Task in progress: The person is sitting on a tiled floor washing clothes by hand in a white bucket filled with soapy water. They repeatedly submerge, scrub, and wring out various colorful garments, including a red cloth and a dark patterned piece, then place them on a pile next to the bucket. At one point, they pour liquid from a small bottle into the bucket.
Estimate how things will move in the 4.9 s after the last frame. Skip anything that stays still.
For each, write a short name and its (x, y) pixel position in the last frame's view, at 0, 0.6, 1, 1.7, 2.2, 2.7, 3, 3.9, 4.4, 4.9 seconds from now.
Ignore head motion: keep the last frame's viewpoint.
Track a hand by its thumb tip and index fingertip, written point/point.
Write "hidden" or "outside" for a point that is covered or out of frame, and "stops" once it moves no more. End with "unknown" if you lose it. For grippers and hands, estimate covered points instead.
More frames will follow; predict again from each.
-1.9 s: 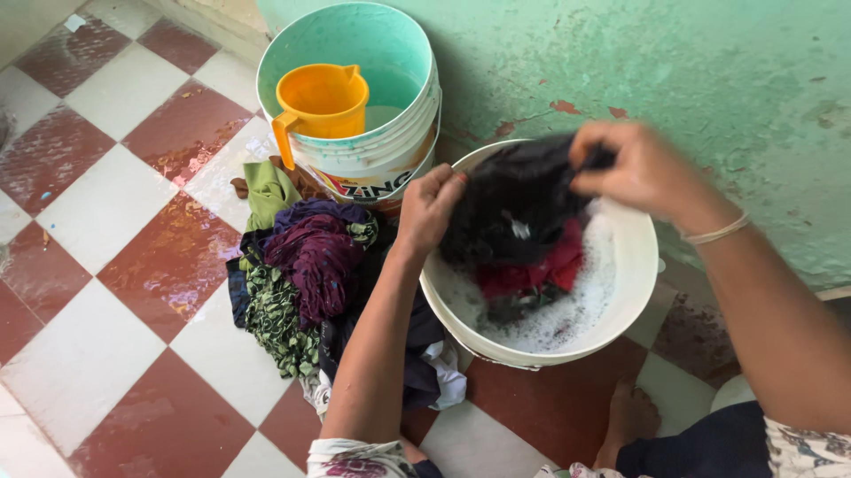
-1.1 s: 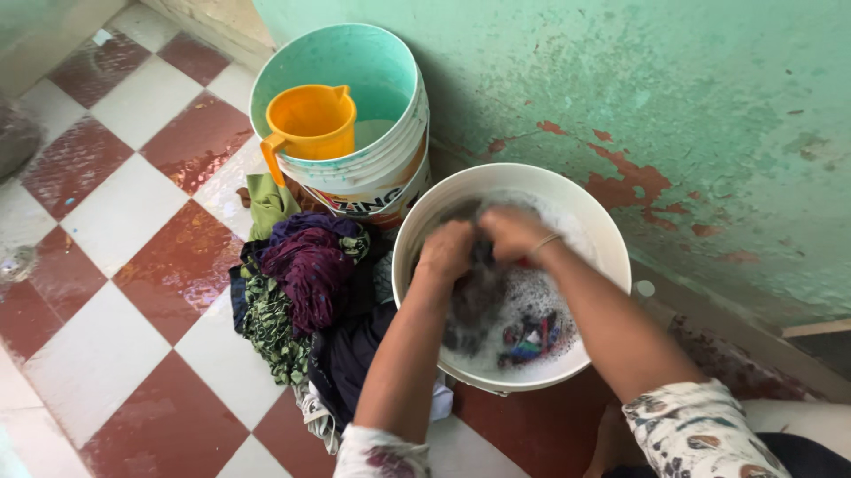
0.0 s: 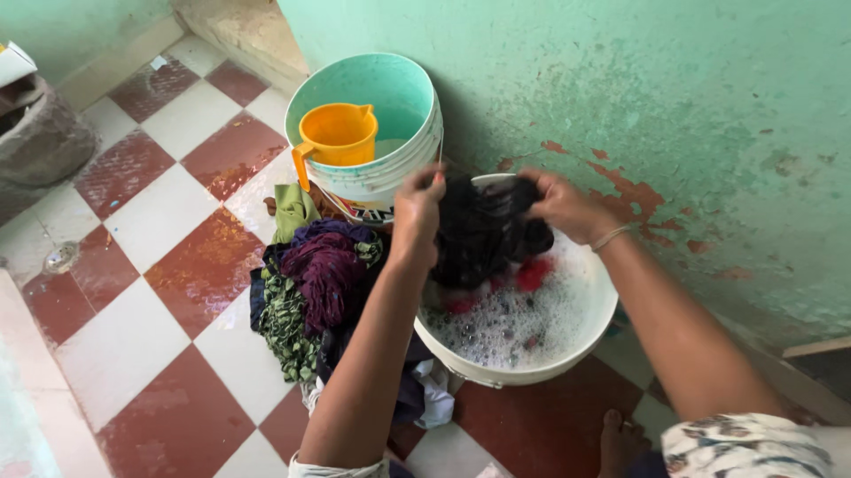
small black garment: (481, 228) (492, 234) (490, 234) (485, 216) (493, 237) (509, 217) (508, 175) (469, 233) (465, 280) (467, 241)
left hand: (445, 175)/(445, 163) (454, 176)/(480, 194) (465, 162)/(490, 181) (458, 176)/(484, 185) (465, 172)/(497, 187) (494, 212)/(481, 170) (496, 204)/(500, 203) (461, 225)/(459, 207) (485, 315)/(474, 312) (458, 313)/(441, 270)
right hand: (511, 213)/(499, 190) (478, 179)/(471, 189) (490, 177)/(491, 174) (458, 199)/(471, 202) (488, 177)/(490, 187) (523, 206)/(512, 174) (501, 159)/(514, 124) (482, 232)/(478, 208) (484, 299)/(485, 292) (471, 205)/(479, 196)

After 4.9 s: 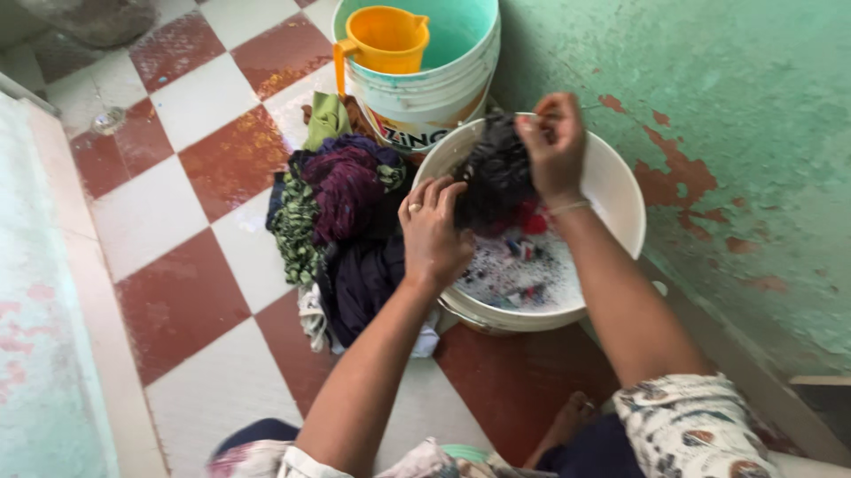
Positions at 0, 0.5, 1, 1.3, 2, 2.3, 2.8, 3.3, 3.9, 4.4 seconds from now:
small black garment: (496, 170) (502, 212) (497, 218) (512, 154) (505, 209) (513, 183) (621, 101) (556, 127) (453, 101) (366, 145)
crimson ribbed garment: (525, 216) (525, 216) (525, 216) (525, 216) (525, 216) (476, 209) (525, 75) (487, 100) (411, 30) (353, 175)
left hand: (468, 237)/(461, 188) (473, 240)/(461, 173) (461, 219)/(448, 147) (466, 208)/(454, 165) (458, 218)/(460, 180) (483, 241)/(454, 149) (546, 192)/(484, 121) (458, 132)/(477, 107) (368, 86)/(400, 48) (370, 137)/(372, 138)
right hand: (510, 131)/(521, 125) (494, 253)/(483, 231) (481, 197)/(475, 183) (520, 141)/(516, 120) (482, 241)/(477, 219) (519, 181)/(524, 156) (656, 25)/outside (586, 84)/(555, 73) (518, 50)/(480, 49) (502, 177)/(506, 167)

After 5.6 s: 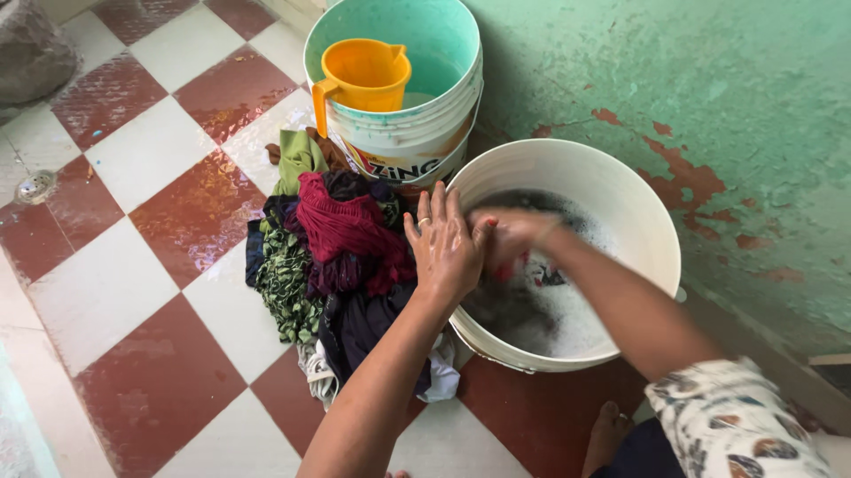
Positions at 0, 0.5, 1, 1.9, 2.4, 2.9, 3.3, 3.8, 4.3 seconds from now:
large black garment with red part: (512, 272) (511, 257) (504, 285) (564, 166) (602, 135) (623, 181) (616, 166) (373, 150) (354, 245)
left hand: (493, 221)/(453, 191) (493, 242)/(463, 213) (465, 242)/(463, 221) (485, 195)/(493, 166) (487, 193)/(547, 168) (570, 148)/(558, 142) (529, 157)/(531, 152) (316, 168)/(283, 156) (392, 237)/(365, 221)
right hand: (499, 270)/(480, 264) (528, 253)/(501, 209) (506, 278)/(493, 264) (623, 131)/(623, 92) (703, 104)/(658, 79) (611, 193)/(574, 170) (680, 91)/(621, 79) (419, 109)/(405, 92) (401, 224)/(404, 205)

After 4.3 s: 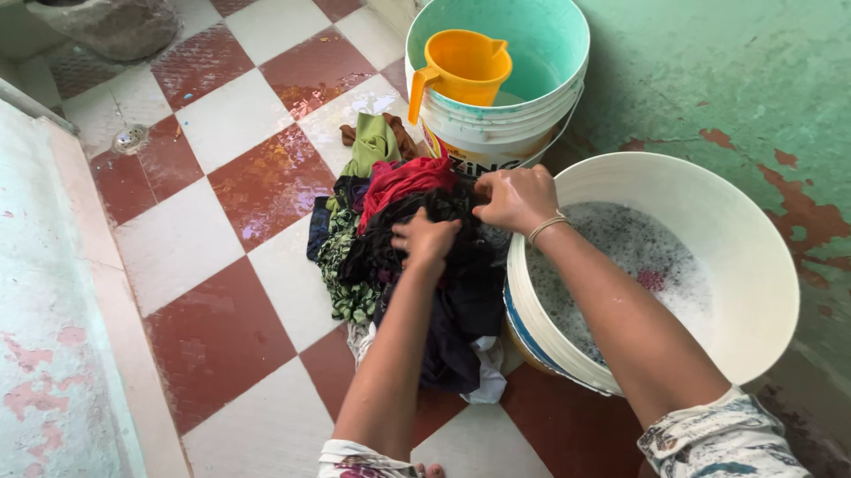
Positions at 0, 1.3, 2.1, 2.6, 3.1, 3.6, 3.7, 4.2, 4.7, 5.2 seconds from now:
large black garment with red part: (419, 226) (450, 249) stops
black dotted garment: hidden (576, 303) (637, 254) (558, 286) (801, 162) (683, 181) (686, 182) (528, 71) (410, 174) (410, 174)
turquoise floral garment: hidden hidden hidden hidden hidden hidden hidden (576, 237) (576, 237) (601, 226)
left hand: (458, 223)/(431, 203) (611, 210)/(561, 181) (581, 200)/(575, 197) (604, 219)/(592, 198) (665, 229)/(597, 179) (624, 184)/(635, 147) (625, 178)/(648, 145) (455, 95)/(484, 62) (416, 187)/(414, 190) (566, 261)/(570, 210)
right hand: (475, 211)/(480, 192) (567, 281)/(558, 277) (685, 225)/(679, 203) (574, 258)/(573, 252) outside (778, 153)/(690, 151) (770, 141)/(687, 137) (829, 80)/(735, 93) (643, 216)/(635, 207) (592, 246)/(613, 206)

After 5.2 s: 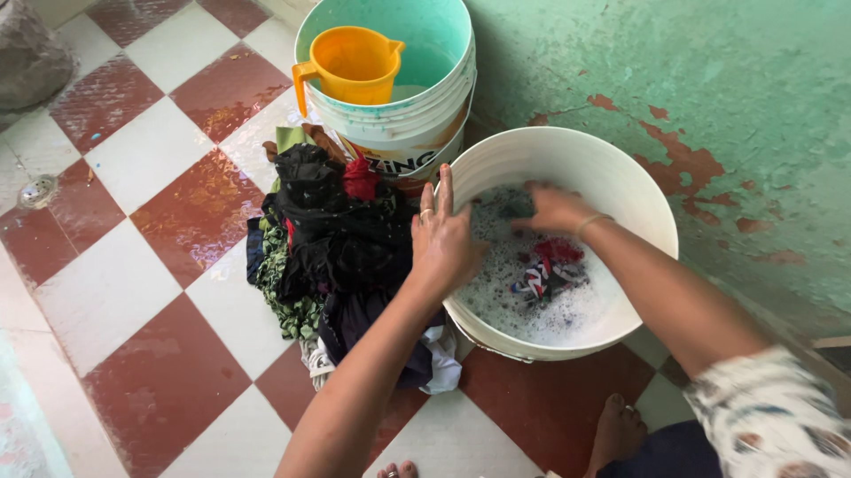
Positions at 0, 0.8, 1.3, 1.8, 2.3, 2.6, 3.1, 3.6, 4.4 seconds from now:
turquoise floral garment: (512, 208) (502, 266) (521, 247) (490, 275) (601, 116) (569, 143) (557, 192) (529, 174) (495, 161)
left hand: (476, 247)/(471, 198) (471, 218)/(465, 199) (461, 238)/(461, 206) (464, 219)/(480, 186) (459, 149)/(466, 149) (465, 153)/(525, 134) (519, 169)/(520, 143) (480, 145)/(531, 151) (448, 122)/(455, 121)
right hand: (511, 228)/(526, 188) (493, 278)/(494, 253) (533, 224)/(530, 185) (497, 250)/(483, 246) (716, 59)/(684, 21) (659, 88)/(620, 67) (569, 156)/(533, 160) (570, 108)/(537, 119) (532, 112)/(474, 124)

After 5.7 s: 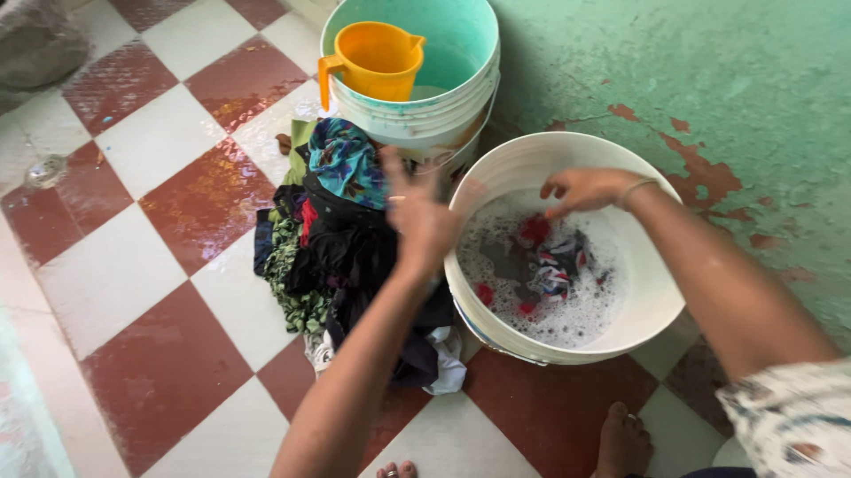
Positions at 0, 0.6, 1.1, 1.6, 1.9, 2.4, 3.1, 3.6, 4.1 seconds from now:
dark red cloth: (512, 285) (521, 313) (572, 265) (573, 292) (545, 308) (582, 266) (582, 199) (585, 204) (603, 225)
left hand: (473, 195)/(439, 166) (488, 230)/(486, 216) (534, 229)/(536, 214) (517, 246)/(516, 242) (510, 247)/(503, 239) (539, 284)/(517, 246) (568, 149)/(575, 146) (566, 163)/(550, 141) (568, 163)/(592, 187)
right hand: (547, 217)/(543, 194) (494, 324)/(486, 322) (607, 221)/(595, 218) (575, 251)/(563, 243) (534, 273)/(535, 272) (594, 199)/(595, 200) (606, 235)/(604, 218) (606, 171)/(587, 167) (609, 152)/(595, 151)

